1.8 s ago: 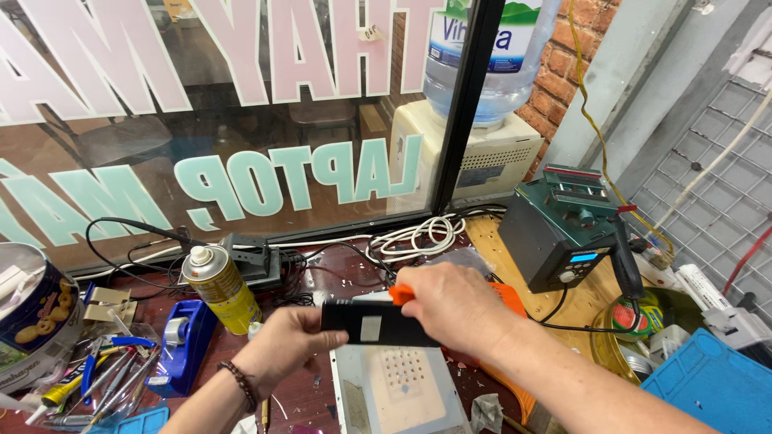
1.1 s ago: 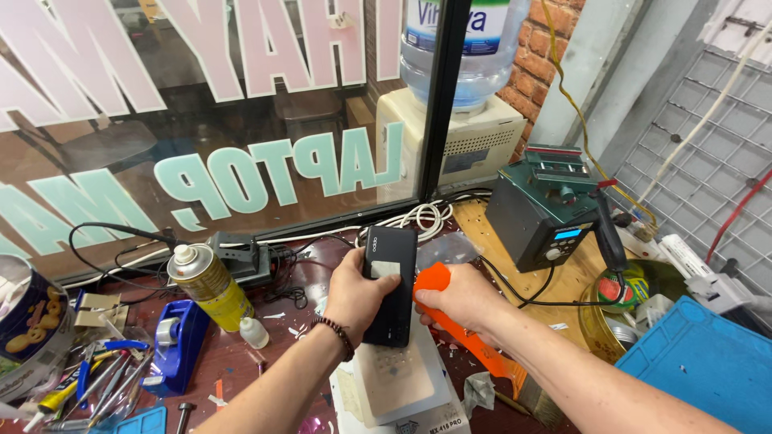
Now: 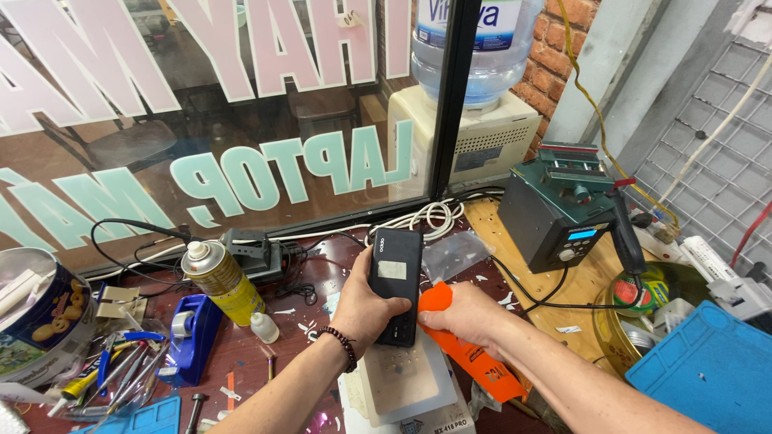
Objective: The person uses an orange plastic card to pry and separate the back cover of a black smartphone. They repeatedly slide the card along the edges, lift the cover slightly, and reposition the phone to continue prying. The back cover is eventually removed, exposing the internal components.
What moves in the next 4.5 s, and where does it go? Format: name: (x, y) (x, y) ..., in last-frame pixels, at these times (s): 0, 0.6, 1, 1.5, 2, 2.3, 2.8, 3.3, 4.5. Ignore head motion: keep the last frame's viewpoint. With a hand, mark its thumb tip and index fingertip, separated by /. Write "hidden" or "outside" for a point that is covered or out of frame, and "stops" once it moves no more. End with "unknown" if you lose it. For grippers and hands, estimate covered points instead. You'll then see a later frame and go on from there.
black smartphone: (396, 287) (391, 284) (388, 277) (392, 305) (376, 309) stops
orange plastic card: (470, 345) (472, 362) (483, 332) (472, 276) (476, 286) (482, 296) (483, 300) (475, 295) (453, 283)
left hand: (410, 306)/(384, 246) (405, 293)/(380, 251) (383, 272)/(379, 258) (381, 300)/(363, 273) (419, 332)/(416, 282) (421, 324)/(415, 278) (420, 315)/(414, 283) (419, 313)/(413, 283) (432, 329)/(422, 284)
right hand: (421, 320)/(421, 319) (420, 333)/(422, 330) (434, 314)/(440, 308) (433, 299)/(427, 275) (441, 282)/(439, 273) (439, 284)/(436, 276) (441, 280)/(441, 276) (437, 285)/(435, 285) (443, 287)/(443, 283)

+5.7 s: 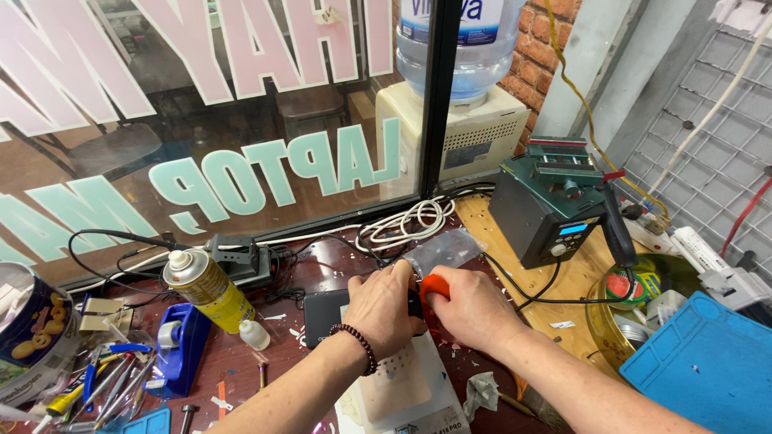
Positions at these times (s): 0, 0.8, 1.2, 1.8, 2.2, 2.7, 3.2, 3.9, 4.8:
black smartphone: (363, 317) (362, 318) (363, 317) (380, 314) (392, 340) stops
orange plastic card: (439, 294) (436, 303) (472, 344) (492, 335) (485, 342) (483, 333) (481, 323) (474, 343) (472, 353)
left hand: (422, 328)/(410, 288) (422, 329)/(410, 289) (413, 341)/(407, 286) (408, 293)/(388, 258) (411, 306)/(385, 275) (406, 351)/(384, 311) (403, 347)/(383, 314) (380, 411)/(378, 343) (387, 400)/(385, 365)
right hand: (430, 293)/(429, 292) (426, 313)/(423, 307) (431, 320)/(427, 320) (436, 309)/(438, 304) (436, 308)/(432, 302) (433, 303)/(434, 303) (426, 301)/(430, 299) (439, 314)/(435, 313) (434, 323)/(433, 321)

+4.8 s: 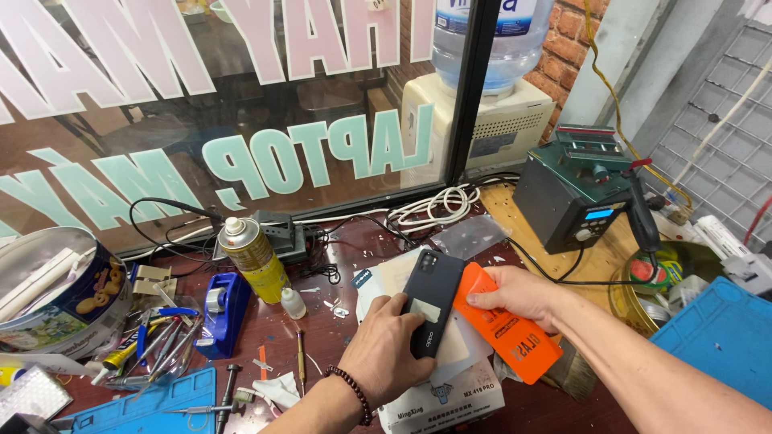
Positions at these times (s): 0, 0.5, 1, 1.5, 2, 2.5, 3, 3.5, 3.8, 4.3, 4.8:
black smartphone: (427, 304) (429, 301) (420, 306) (419, 304) (431, 254) (412, 298) (409, 289) (410, 291) (409, 293) (403, 291) (410, 273)
orange plastic card: (505, 323) (503, 310) (494, 318) (549, 321) (551, 355) stops
left hand: (426, 361)/(423, 332) (425, 360)/(417, 331) (442, 335)/(393, 304) (428, 309)/(403, 296) (431, 281)/(415, 275) (418, 269)/(426, 260) (406, 258)/(414, 248) (400, 260)/(402, 255) (403, 265)/(401, 252) (394, 263)/(398, 259) (358, 250)/(392, 243)
right hand: (466, 298)/(464, 297) (462, 291)/(458, 287) (458, 296)/(452, 292) (529, 300)/(527, 297) (423, 236)/(432, 213) (406, 246)/(402, 221) (417, 239)/(415, 214) (405, 277)/(402, 272) (409, 279)/(396, 279) (404, 280)/(399, 284) (445, 279)/(431, 263)

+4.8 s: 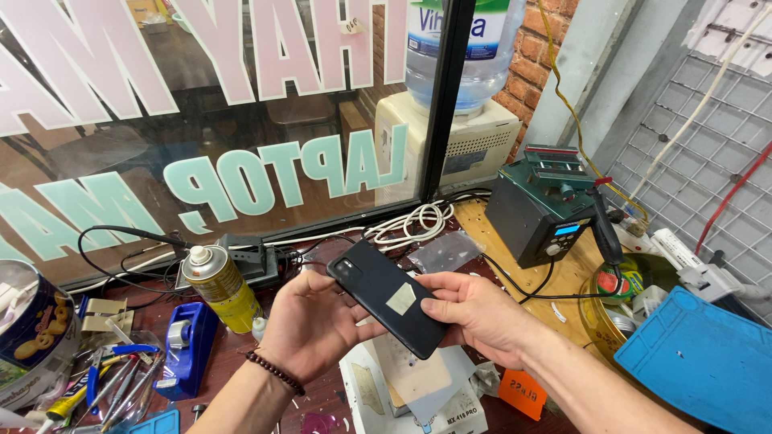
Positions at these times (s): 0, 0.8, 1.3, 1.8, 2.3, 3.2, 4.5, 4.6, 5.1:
black smartphone: (390, 298) (405, 311) (409, 313) (397, 320) (399, 331) (396, 338) (394, 314) stops
small dark pry pick: (336, 301) (336, 301) (336, 301) (336, 301) (336, 301) (420, 277) (415, 292) stops
left hand: (335, 277)/(371, 268) (361, 310)/(363, 267) (377, 307)/(368, 281) (245, 360)/(245, 355) (275, 341)/(275, 349) (411, 317)/(392, 279) (386, 320)/(383, 304) stops
right hand: (425, 302)/(409, 285) (429, 316)/(421, 294) (430, 320)/(428, 307) (426, 302)/(415, 304) (422, 308)/(411, 311) (433, 286)/(430, 279) (428, 290)/(423, 283) (425, 294)/(423, 286) (421, 295)/(420, 286)

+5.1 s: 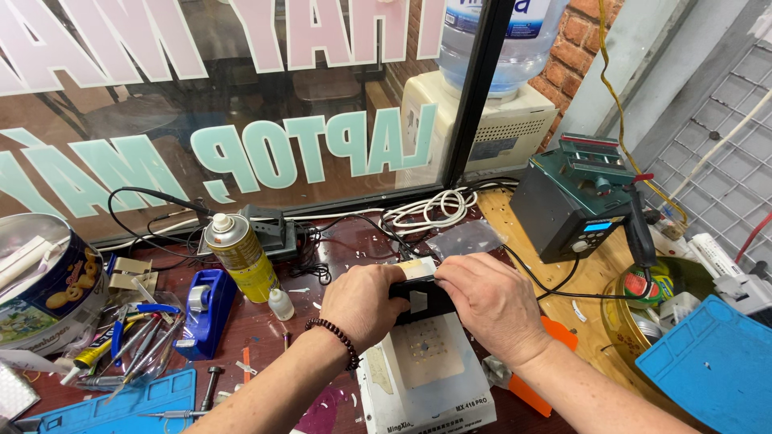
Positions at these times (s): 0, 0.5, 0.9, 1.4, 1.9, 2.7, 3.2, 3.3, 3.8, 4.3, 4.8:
black smartphone: (411, 301) (412, 301) (412, 301) (408, 297) (406, 296) (406, 297) (407, 297) (407, 296) (407, 299) (406, 297) (405, 271)
small dark pry pick: (434, 280) (432, 278) (432, 278) (456, 244) (440, 272) (433, 273) (430, 266) (429, 272) (426, 276) (427, 268) (434, 263)
left hand: (403, 305)/(403, 289) (403, 305)/(405, 286) (402, 306)/(402, 289) (397, 305)/(399, 287) (397, 306)/(398, 287) (398, 307)/(398, 289) (397, 307)/(398, 290) (398, 306)/(400, 288) (397, 308)/(397, 289) (393, 309)/(396, 288) (390, 267)/(392, 260)
right hand: (442, 284)/(442, 274) (440, 283)/(441, 274) (439, 282)/(441, 272) (460, 249)/(460, 240) (447, 278)/(448, 268) (440, 279)/(442, 271) (435, 267)/(439, 262) (435, 270)/(438, 263) (435, 277)/(437, 269) (432, 265)/(434, 259) (432, 273)/(433, 275)

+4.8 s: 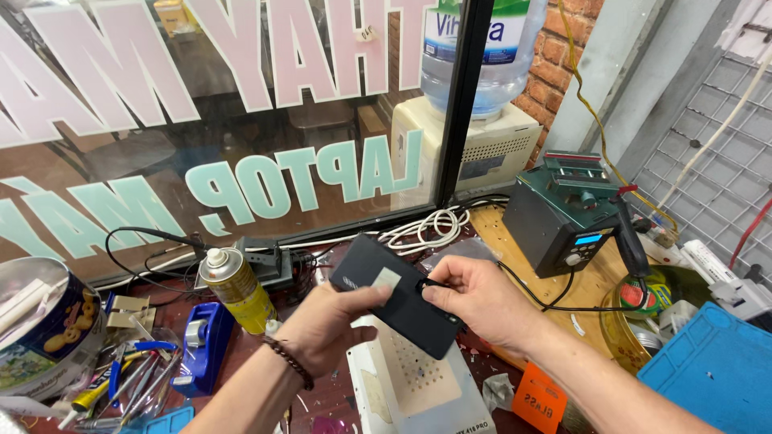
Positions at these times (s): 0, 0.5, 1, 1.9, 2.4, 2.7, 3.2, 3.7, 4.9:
black smartphone: (397, 295) (407, 331) (396, 331) stops
small dark pry pick: (427, 285) (425, 313) (392, 313) (394, 310) (393, 304) (394, 313) (408, 311) (401, 313) (395, 313)
left hand: (382, 291)/(384, 284) (391, 325)/(384, 318) (393, 323)/(385, 318) stops
right hand: (424, 296)/(426, 298) (427, 319)/(431, 311) (401, 314)/(400, 308) (402, 313)/(401, 307) (399, 307)/(403, 302) (401, 316)/(402, 309) (418, 314)/(415, 304) (412, 317)/(409, 309) (407, 316)/(404, 308)

